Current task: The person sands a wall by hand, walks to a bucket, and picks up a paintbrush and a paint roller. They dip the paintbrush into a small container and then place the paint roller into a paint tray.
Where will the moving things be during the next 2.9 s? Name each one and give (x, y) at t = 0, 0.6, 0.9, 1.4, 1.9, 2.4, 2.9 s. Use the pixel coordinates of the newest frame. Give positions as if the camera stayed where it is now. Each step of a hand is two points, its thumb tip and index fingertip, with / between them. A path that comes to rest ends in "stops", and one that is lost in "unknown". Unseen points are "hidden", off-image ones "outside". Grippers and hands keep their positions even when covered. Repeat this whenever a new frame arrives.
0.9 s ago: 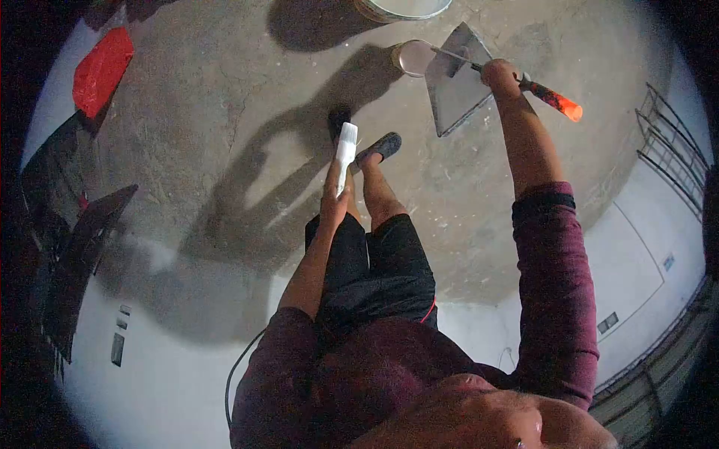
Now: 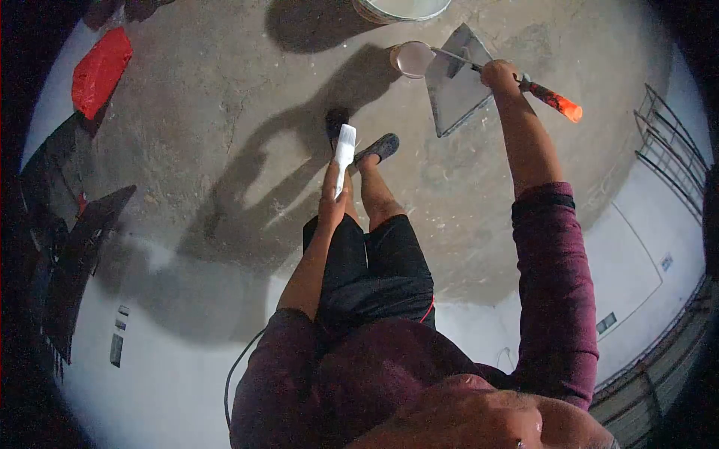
white paintbrush: (344, 154) (349, 157) (333, 132) (288, 129) (287, 136) (293, 134) (267, 96)
paint roller with orange handle: (519, 81) (517, 73) (513, 33) outside (483, 8) (492, 68) (414, 109)
white paint tray: (458, 83) (461, 87) (452, 53) (405, 33) (414, 43) (430, 61) (394, 65)
left hand: (346, 188)/(333, 182) (355, 193)/(342, 194) (334, 172)/(326, 175) (289, 168)/(281, 168) (290, 171)/(285, 174) (294, 169)/(288, 169) (262, 133)/(255, 142)
right hand: (489, 83)/(492, 81) (485, 76)/(486, 74) (481, 38)/(483, 36) (439, 7)/(445, 4) (450, 20)/(453, 14) (475, 73)/(488, 77) (406, 113)/(408, 126)

